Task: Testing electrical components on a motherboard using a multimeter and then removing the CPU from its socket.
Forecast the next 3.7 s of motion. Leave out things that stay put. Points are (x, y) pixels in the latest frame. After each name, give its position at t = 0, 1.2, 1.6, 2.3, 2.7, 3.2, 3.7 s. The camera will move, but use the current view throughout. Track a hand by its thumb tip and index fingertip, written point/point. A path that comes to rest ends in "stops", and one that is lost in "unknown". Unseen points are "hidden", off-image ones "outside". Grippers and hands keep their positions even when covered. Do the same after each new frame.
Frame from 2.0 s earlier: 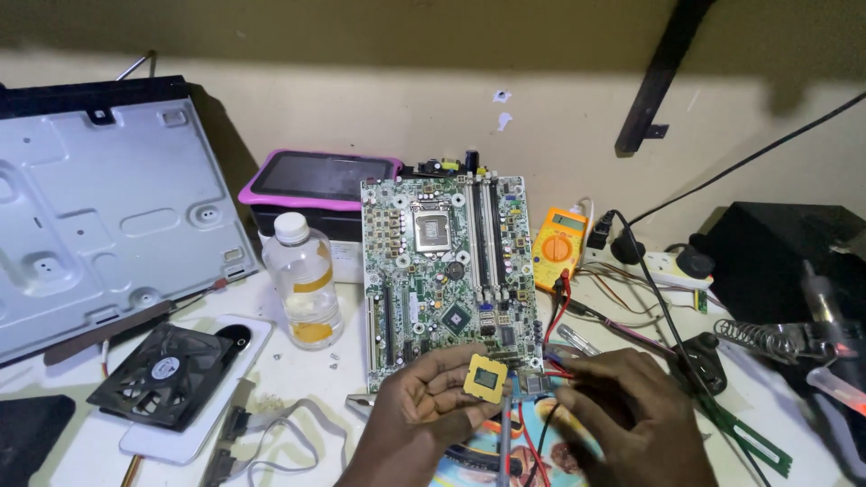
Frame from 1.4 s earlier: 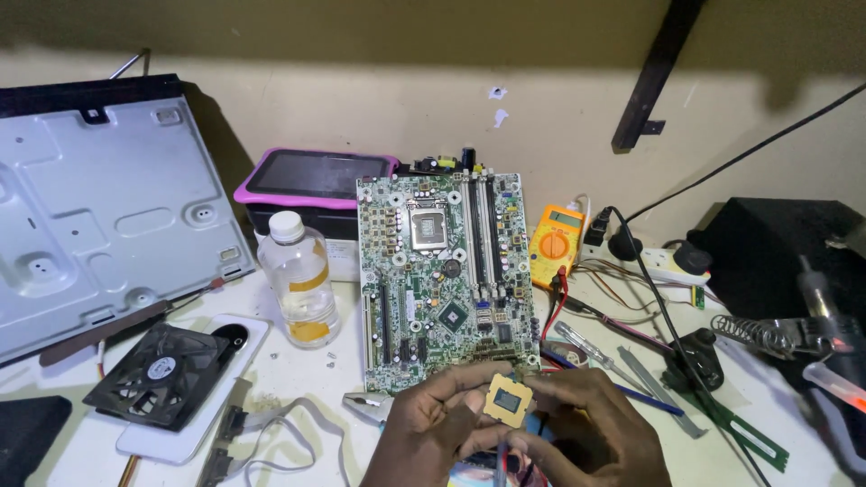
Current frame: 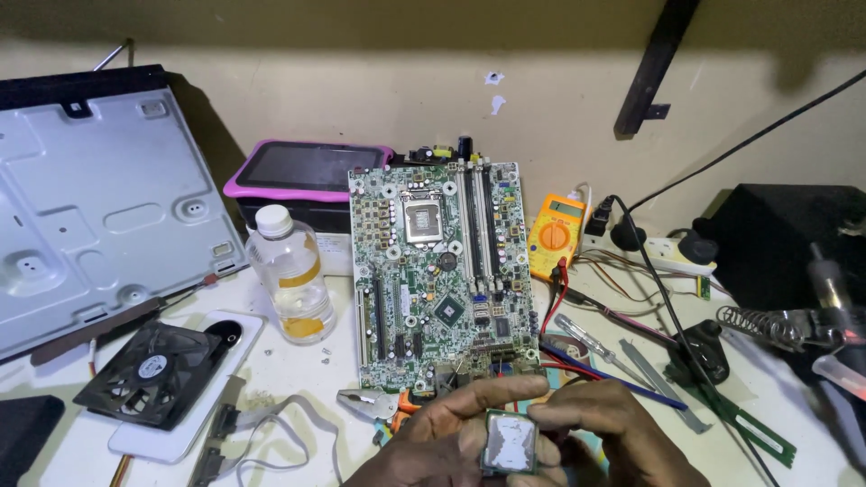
square CPU chip: (510, 442) (515, 433) (536, 398) (537, 380) (531, 388) stops
left hand: (488, 446)/(543, 387) (494, 427)/(527, 381) (481, 384)/(501, 379) (440, 263)/(421, 243) (423, 233)/(420, 224) (400, 268)/(408, 229) (420, 263)/(419, 238)
right hand: (557, 469)/(542, 410) (558, 467)/(538, 398) (561, 435)/(554, 373) (534, 409)/(550, 371) (539, 420)/(537, 378) (528, 424)/(542, 376) (531, 426)/(542, 375)

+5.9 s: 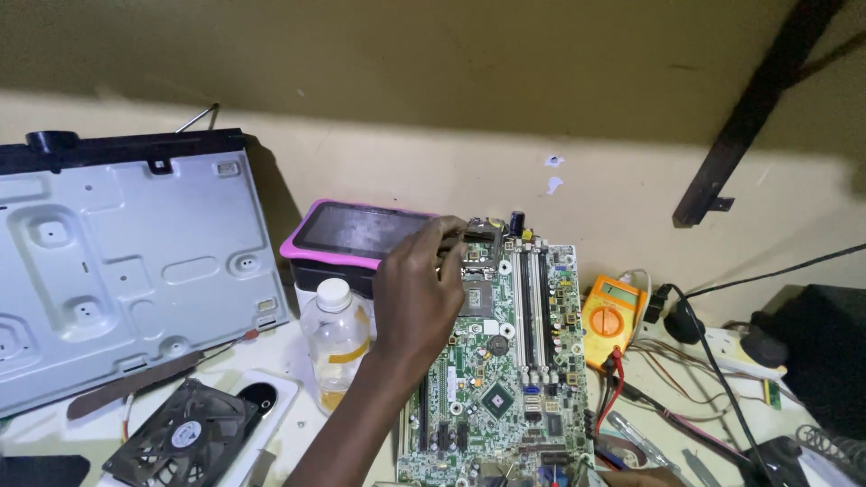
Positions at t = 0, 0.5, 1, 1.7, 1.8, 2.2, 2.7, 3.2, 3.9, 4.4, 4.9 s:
square CPU chip: hidden hidden hidden (552, 365) (541, 358) (503, 314) (474, 296) stops
left hand: (461, 249)/(463, 226) (436, 285)/(453, 229) (441, 300)/(450, 233) (451, 311)/(446, 237) (450, 310)/(447, 236) (449, 308)/(454, 254) (441, 308)/(458, 285) (453, 293)/(455, 292) (440, 296)/(456, 294) (447, 299)/(457, 297) (453, 302)/(458, 297)

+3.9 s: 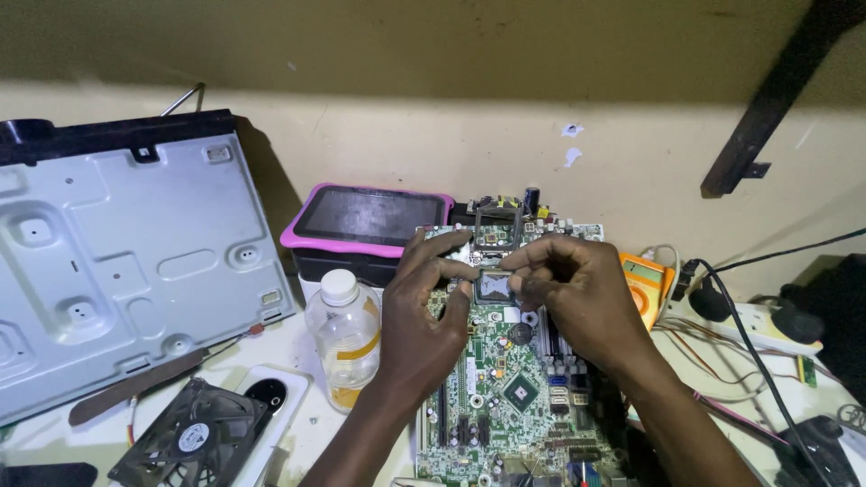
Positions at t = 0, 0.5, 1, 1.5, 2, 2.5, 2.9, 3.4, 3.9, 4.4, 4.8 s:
metal CPU socket retention bracket with lever: (497, 226) (497, 226) (497, 226) (497, 226) (497, 226) (497, 226) (501, 233) (496, 283) stops
left hand: (461, 285)/(479, 282) (470, 288)/(481, 285) (476, 290)/(482, 284) (474, 290)/(477, 282) (477, 295)/(476, 254) (477, 295)/(482, 256) (478, 297)/(462, 222) (476, 288)/(468, 233) (475, 303)/(480, 240) stops
right hand: (513, 285)/(509, 266) (517, 284)/(512, 269) (517, 287)/(511, 271) (517, 284)/(507, 264) (511, 291)/(502, 272) (507, 309)/(494, 297) (540, 265)/(540, 210) (545, 295)/(540, 281) (523, 320)/(525, 307) (522, 328)/(524, 312) (523, 258)/(532, 248)

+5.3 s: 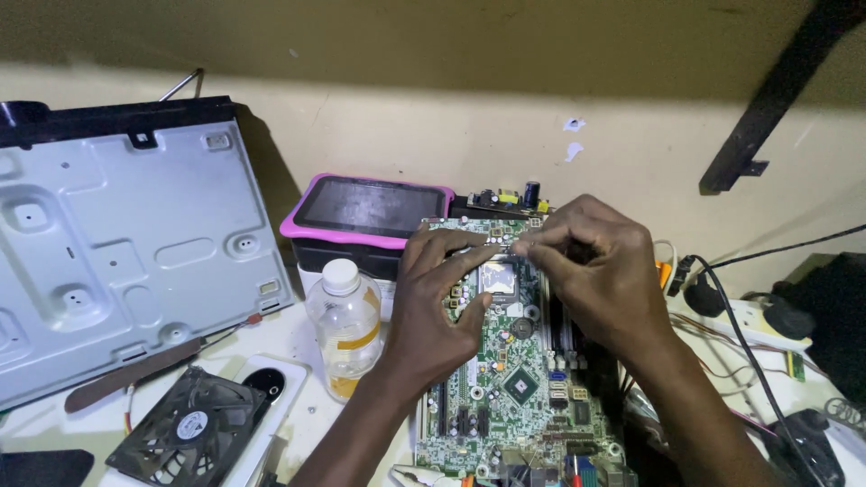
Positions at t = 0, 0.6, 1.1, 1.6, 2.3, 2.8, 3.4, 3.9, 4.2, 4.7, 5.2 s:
left hand: (483, 295)/(500, 252) (487, 299)/(501, 254) (488, 302)/(498, 260) (490, 304)/(496, 263) (480, 289)/(491, 274) (479, 297)/(495, 274) (480, 303)/(494, 273) (515, 325)/(496, 274) (521, 315)/(496, 270) stops
right hand: (524, 250)/(526, 238) (532, 326)/(530, 290) (536, 337)/(525, 293) (531, 322)/(527, 292) (524, 308)/(534, 255) (525, 313)/(516, 262) (536, 296)/(535, 283) (529, 311)/(537, 301) (537, 305)/(540, 296) stops

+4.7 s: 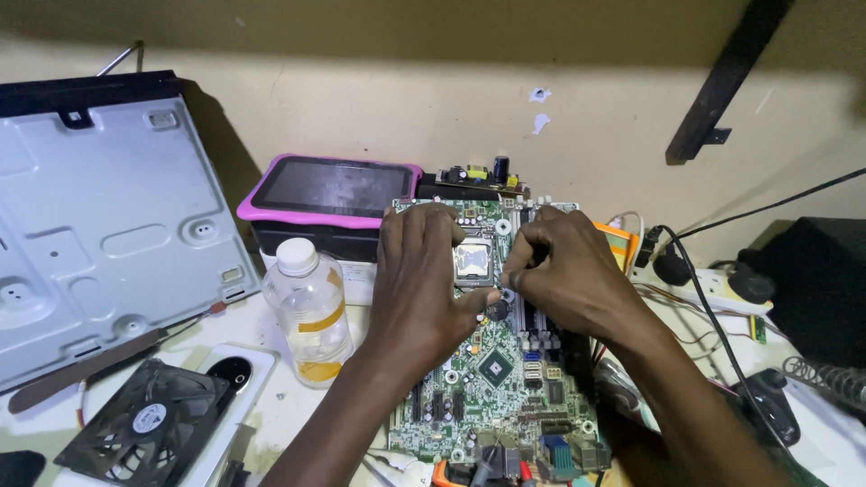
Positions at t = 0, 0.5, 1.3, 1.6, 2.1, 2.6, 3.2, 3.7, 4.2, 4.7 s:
left hand: (490, 297)/(464, 248) (492, 296)/(464, 247) (478, 297)/(466, 247) (479, 297)/(466, 246) (480, 299)/(466, 248) (459, 291)/(462, 245) (443, 278)/(465, 242) (437, 277)/(465, 246) (443, 283)/(463, 245) (460, 272)/(468, 234)
right hand: (517, 281)/(511, 275) (510, 278)/(508, 274) (504, 287)/(507, 281) (506, 285)/(507, 278) (504, 287)/(501, 280) (508, 290)/(506, 279) (495, 293)/(490, 241) (496, 298)/(496, 241) (581, 333)/(599, 265) outside/(614, 376)

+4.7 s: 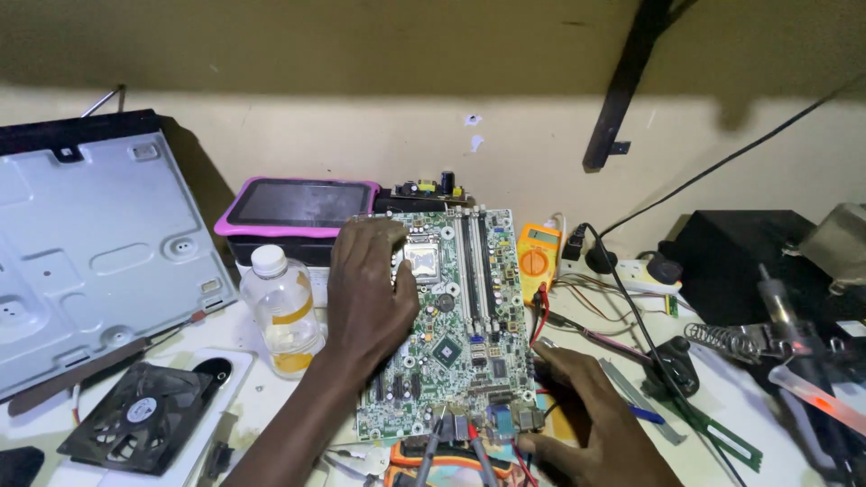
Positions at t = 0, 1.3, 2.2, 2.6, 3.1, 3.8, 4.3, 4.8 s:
green motherboard: (444, 321) (432, 324) (441, 325) (432, 313) stops
blue plastic brush: (641, 413) (480, 372) (535, 419) (515, 405) (539, 282) (518, 289) (512, 271) (498, 275)
left hand: (403, 265)/(408, 235) (430, 466)/(418, 388) (377, 407)/(357, 359) (474, 439)/(471, 387) (475, 413)/(483, 363) (472, 414)/(476, 360) (473, 415)/(476, 363) (473, 421)/(474, 365)
right hand: (520, 429)/(537, 344) (512, 376)/(510, 378) (536, 451)/(535, 415) (510, 427)/(510, 402) (557, 295)/(559, 296) (541, 291)/(546, 295) (531, 298)/(532, 301) (517, 306)/(517, 314)

